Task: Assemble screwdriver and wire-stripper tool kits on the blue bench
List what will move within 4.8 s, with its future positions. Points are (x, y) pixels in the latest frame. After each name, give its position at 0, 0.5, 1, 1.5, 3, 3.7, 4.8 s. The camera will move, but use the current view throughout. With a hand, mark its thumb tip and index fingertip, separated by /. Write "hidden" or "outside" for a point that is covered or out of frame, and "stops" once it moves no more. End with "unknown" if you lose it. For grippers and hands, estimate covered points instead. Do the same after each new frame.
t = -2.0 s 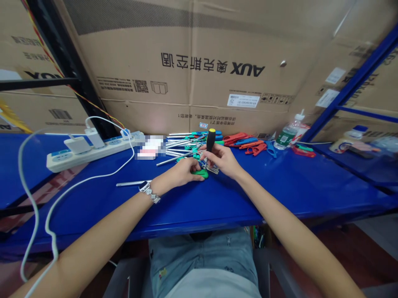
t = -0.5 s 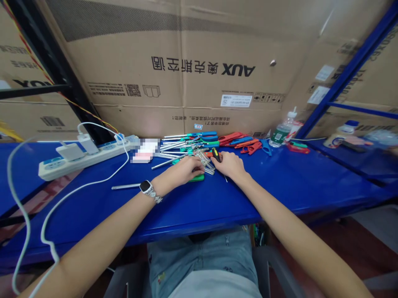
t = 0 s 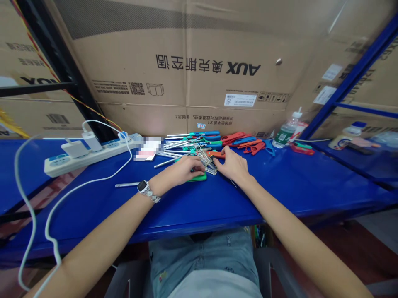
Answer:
black and yellow screwdriver: (224, 170) (224, 171) (213, 173) hidden hidden hidden hidden
green long-neck lighter: (192, 178) (192, 178) (193, 175) (197, 162) (192, 169) (214, 178) (209, 174)
small teal lighter collar: hidden hidden hidden hidden (174, 178) (220, 196) (216, 191)
left hand: (205, 173)/(205, 174) (205, 172)/(205, 174) (196, 182)/(194, 176) (203, 167)/(198, 162) (210, 152)/(212, 155) (205, 149)/(204, 154) (198, 150)/(197, 156)
right hand: (214, 158)/(221, 154) (214, 157)/(217, 157) (201, 182)/(201, 173) (199, 163)/(202, 163) (203, 158)/(206, 164) (203, 152)/(212, 153) (197, 146)/(204, 153)

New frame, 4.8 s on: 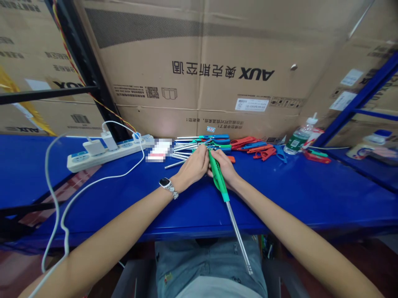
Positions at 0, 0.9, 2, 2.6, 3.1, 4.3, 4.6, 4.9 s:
green long-neck lighter: (220, 178) (229, 167) (217, 175) (221, 181) (222, 183) (225, 183) (225, 184) (224, 188)
small teal lighter collar: (226, 196) (227, 178) (204, 150) (207, 149) (208, 151) (211, 150) (201, 137) (193, 134)
left hand: (209, 153)/(207, 159) (203, 165)/(205, 160) (204, 135)/(206, 147) (211, 141)/(211, 152) (211, 142)/(213, 153) (213, 147)/(213, 151) (201, 132)/(202, 134) (193, 122)/(196, 133)
right hand: (209, 150)/(215, 157) (232, 136)/(236, 147) (202, 154)/(204, 162) (204, 151)/(206, 161) (204, 152)/(206, 161) (208, 147)/(208, 157) (208, 148)/(208, 159) (204, 152)/(207, 163)

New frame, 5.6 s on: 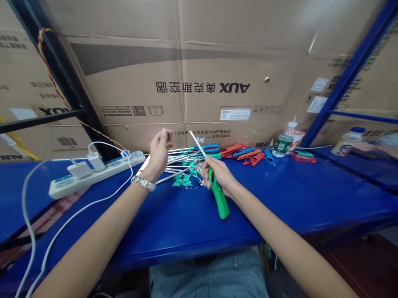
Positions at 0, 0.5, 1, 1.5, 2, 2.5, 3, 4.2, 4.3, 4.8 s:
green long-neck lighter: (218, 194) (213, 187) (193, 168) (194, 165) (196, 158) (197, 154) (197, 151) (199, 145) (198, 146) (196, 148)
green lighter casing half: hidden hidden hidden hidden hidden hidden hidden (172, 170) (184, 151) (161, 166)
left hand: (165, 127)/(173, 135) (199, 168)/(199, 166) (185, 153)/(184, 159) (193, 158)/(194, 163) (191, 152)/(191, 153) (186, 149)/(185, 149) (186, 149)/(184, 149) (187, 135)/(183, 145) (196, 151)/(191, 149) (192, 155)/(189, 159)
right hand: (202, 154)/(205, 165) (202, 154)/(201, 160) (188, 168)/(187, 165) (193, 167)/(190, 157) (192, 160)/(193, 154) (198, 152)/(198, 155) (196, 151)/(199, 147) (200, 149)/(201, 151) (200, 150)/(201, 152) (198, 153)/(198, 152)

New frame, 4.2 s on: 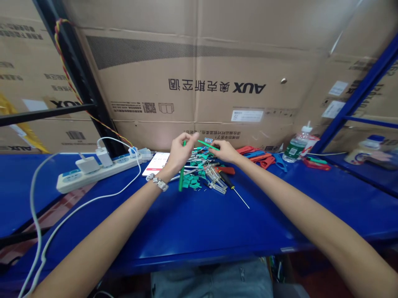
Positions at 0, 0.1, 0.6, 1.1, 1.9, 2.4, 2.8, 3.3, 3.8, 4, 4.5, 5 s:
green long-neck lighter: (208, 146) (208, 146) (207, 148) (219, 142) (239, 150) (240, 143) (238, 147) (242, 147) stops
orange long-neck lighter: (226, 170) (226, 170) (226, 170) (226, 170) (226, 170) (226, 170) (226, 170) (226, 170) (225, 166) (227, 159) (236, 156) (233, 158)
green lighter casing half: (182, 170) (194, 150) (169, 165) (199, 143) (236, 149) (239, 144) (237, 149) (239, 148) hidden hidden hidden hidden
left hand: (199, 134)/(194, 144) (206, 151)/(201, 149) (201, 156)/(197, 159) (208, 137)/(205, 149) (231, 132)/(233, 138) (232, 142)/(232, 142) (228, 145)/(229, 148) (205, 165)/(206, 169) (203, 173)/(205, 173) (202, 173)/(204, 172) (203, 172)/(204, 172) (203, 170)/(204, 171)
right hand: (209, 150)/(209, 151) (209, 150)/(209, 152) (207, 154)/(208, 152) (214, 145)/(214, 151) (240, 158)/(237, 148) (248, 144)/(242, 144) (246, 149)/(242, 143) (226, 172)/(222, 168) (230, 171)/(225, 165) (231, 165)/(229, 160) (242, 158)/(242, 156) unknown

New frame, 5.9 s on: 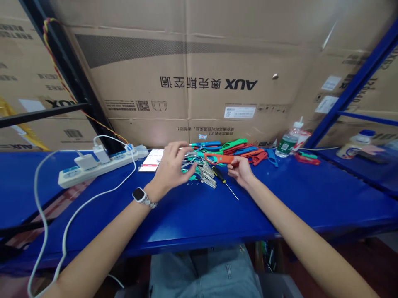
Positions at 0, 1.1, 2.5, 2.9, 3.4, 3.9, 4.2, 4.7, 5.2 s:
black and yellow screwdriver: (223, 180) (221, 174) (211, 165) (213, 167) (214, 159) (209, 162) stops
orange long-neck lighter: (218, 158) (193, 192) (191, 184) (194, 184) (192, 190) (191, 191) (191, 190) (191, 191) (181, 202)
left hand: (194, 163)/(192, 152) (199, 193)/(198, 190) (198, 190)/(193, 179) (208, 190)/(204, 182) (204, 194)/(197, 189) (205, 194)/(195, 190) (206, 194)/(194, 191) (205, 194)/(196, 190) (215, 154)/(213, 155)
right hand: (231, 162)/(235, 161) (218, 171)/(221, 172) (208, 158)/(209, 163) (206, 156)/(208, 158) (207, 158)/(212, 157) (203, 167)/(208, 161) (200, 171)/(207, 170) (202, 172)/(202, 172) (201, 173)/(202, 173)

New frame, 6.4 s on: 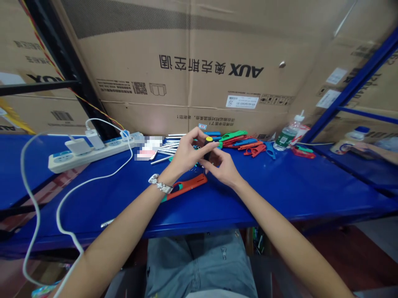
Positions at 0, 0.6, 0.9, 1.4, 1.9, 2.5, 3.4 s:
left hand: (218, 144)/(208, 143) (217, 143)/(208, 140) (212, 140)/(212, 142) (215, 143)/(210, 141) (217, 144)/(207, 142) (213, 139)/(214, 139) (212, 138)/(211, 135)

